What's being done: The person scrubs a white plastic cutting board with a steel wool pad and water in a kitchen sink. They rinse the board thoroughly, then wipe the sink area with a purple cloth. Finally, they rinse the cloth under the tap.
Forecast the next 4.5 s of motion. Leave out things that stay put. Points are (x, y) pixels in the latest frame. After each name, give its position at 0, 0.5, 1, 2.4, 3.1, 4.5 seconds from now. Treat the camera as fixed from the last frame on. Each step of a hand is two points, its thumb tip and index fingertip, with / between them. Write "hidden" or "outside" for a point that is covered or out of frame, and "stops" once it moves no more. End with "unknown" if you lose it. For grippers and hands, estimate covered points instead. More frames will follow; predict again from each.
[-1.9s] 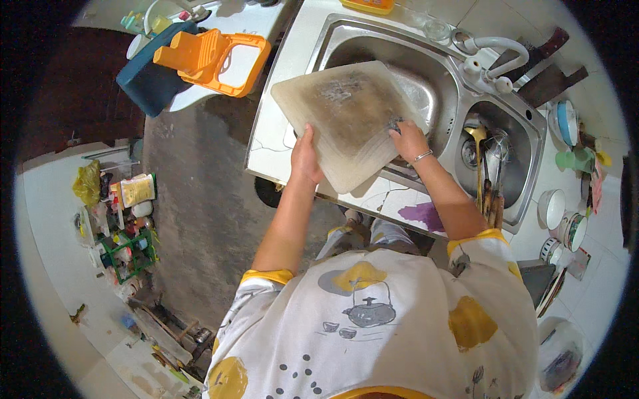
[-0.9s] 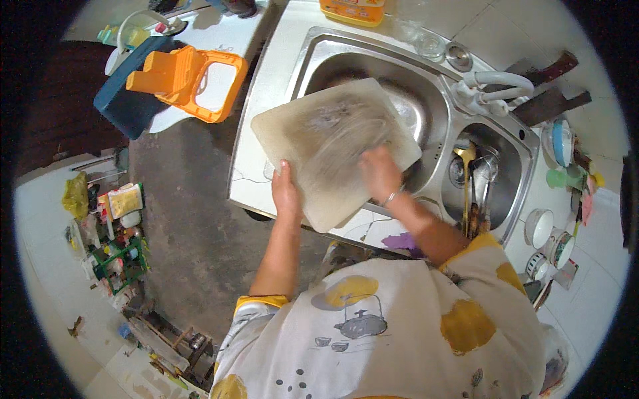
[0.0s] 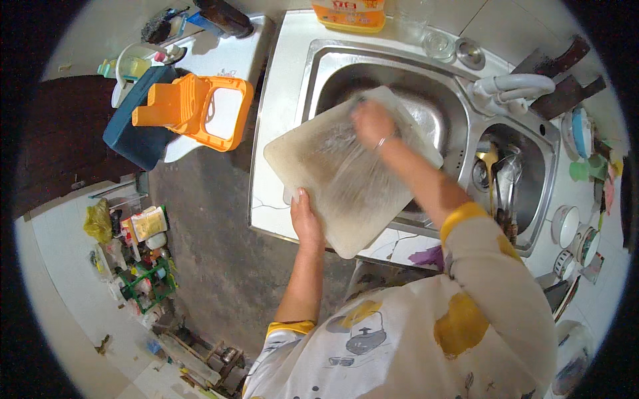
steel wool pad: (361, 105) (340, 123) (339, 118) (418, 145) (434, 144) (321, 135)
right hand: (361, 122)/(364, 119) (343, 130)/(349, 132) (343, 119)/(349, 123) (410, 139)/(412, 138) (427, 147)/(430, 145) (320, 152)/(324, 146)

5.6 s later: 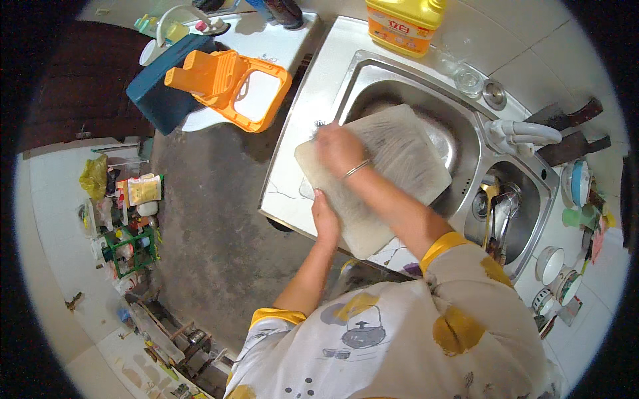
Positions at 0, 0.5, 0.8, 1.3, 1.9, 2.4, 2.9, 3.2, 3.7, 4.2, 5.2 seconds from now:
steel wool pad: (323, 129) (370, 112) (393, 99) (331, 182) (323, 176) (409, 203) (422, 173) (378, 191) (348, 125) (341, 139) (375, 168)
left hand: (315, 189)/(330, 187) (313, 195)/(326, 190) (315, 192)/(324, 186) (314, 192)/(337, 180) (321, 197)/(348, 183) (312, 170)/(336, 166) (316, 167)/(324, 162) (326, 180)/(332, 175) (326, 184)/(328, 177) (329, 182)/(335, 177) (325, 182)/(329, 176)
right hand: (325, 140)/(328, 141) (369, 122)/(370, 121) (388, 104)/(390, 103) (333, 193)/(333, 185) (333, 189)/(332, 184) (402, 220)/(401, 212) (412, 181)/(414, 178) (381, 201)/(381, 197) (348, 141)/(351, 136) (347, 158)/(347, 151) (376, 175)/(378, 167)

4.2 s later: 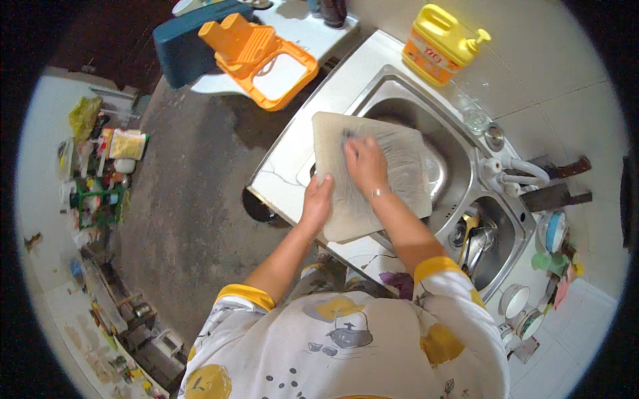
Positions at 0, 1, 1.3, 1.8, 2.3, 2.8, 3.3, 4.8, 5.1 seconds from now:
steel wool pad: (349, 137) (373, 173) (377, 162) (379, 152) (390, 136) (396, 125) (392, 123) (414, 157) (406, 161)
right hand: (351, 156)/(352, 150) (373, 180)/(375, 173) (374, 172)/(373, 165) (376, 160)/(378, 158) (389, 144)/(391, 145) (393, 135)/(395, 137) (388, 133)/(391, 134) (409, 164)/(408, 166) (403, 166)/(404, 167)

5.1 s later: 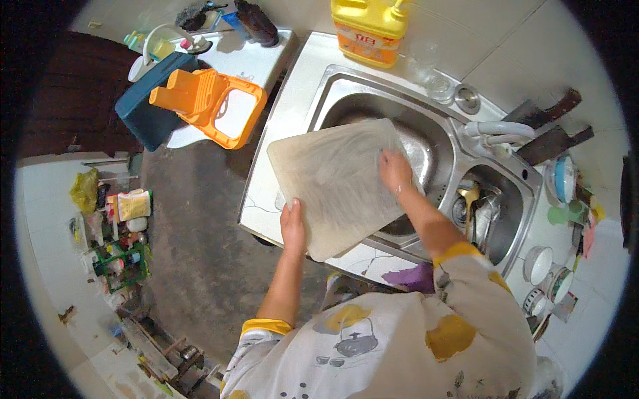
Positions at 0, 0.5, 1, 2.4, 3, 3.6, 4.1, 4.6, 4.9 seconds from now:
steel wool pad: (385, 154) (388, 193) (411, 175) (346, 145) (362, 124) (325, 218) (350, 215) (390, 168) (365, 127)
left hand: (295, 198)/(303, 196) (297, 197)/(306, 194) (298, 195)/(306, 191) (296, 196)/(302, 194) (298, 195)/(304, 194) (283, 193)/(302, 191) (286, 192)/(303, 190) (283, 192)/(293, 188) (281, 194)/(292, 191)
right hand: (384, 159)/(386, 160) (385, 194)/(385, 193) (406, 176)/(409, 176) (350, 150)/(353, 151) (352, 126)/(353, 128) (327, 226)/(323, 221) (349, 221)/(347, 215) (379, 170)/(382, 170) (363, 136)/(365, 137)

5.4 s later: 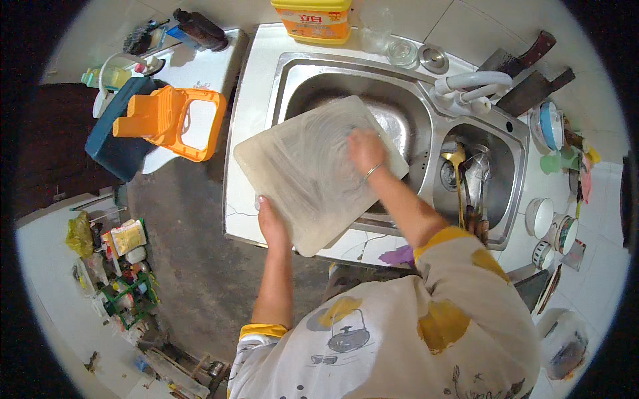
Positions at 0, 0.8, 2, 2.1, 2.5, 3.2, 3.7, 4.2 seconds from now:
white plastic cutting board: (319, 173) (322, 170) (325, 168) (323, 169) (329, 171) (326, 181) (326, 144) (316, 143)
steel wool pad: (354, 134) (347, 189) hidden hidden hidden hidden (425, 114) (406, 107)
left hand: (261, 195)/(274, 190) (264, 185)/(277, 176) (269, 183)/(281, 177) (272, 184)/(282, 178) (304, 192)/(298, 175) (287, 204)/(284, 188) (258, 187)/(255, 165) (264, 181)/(261, 164)
right hand: (358, 140)/(361, 139) (345, 196)/(347, 191) (472, 101)/(480, 101) (469, 106)/(480, 105) (433, 85)/(444, 89) (430, 94)/(441, 85) (420, 99)/(422, 100) (385, 108)/(391, 96)

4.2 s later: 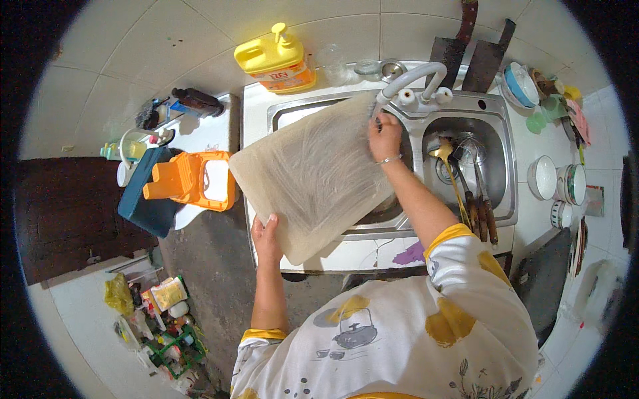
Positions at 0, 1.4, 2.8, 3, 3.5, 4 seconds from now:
white plastic cutting board: (312, 175) (320, 174) (310, 188) (306, 199) (346, 198) (378, 183)
steel wool pad: (379, 123) (320, 181) (355, 129) (365, 149) (430, 143) (473, 162)
left hand: (276, 214)/(272, 202) (277, 206)/(277, 199) (281, 241)/(274, 224) (277, 250)/(271, 234) (268, 225)/(281, 214) (286, 186)/(299, 188)
right hand: (362, 130)/(364, 118) (328, 185)/(327, 170) (350, 146)/(356, 128) (365, 161)/(367, 144) (403, 136)/(406, 141) (452, 147)/(453, 152)

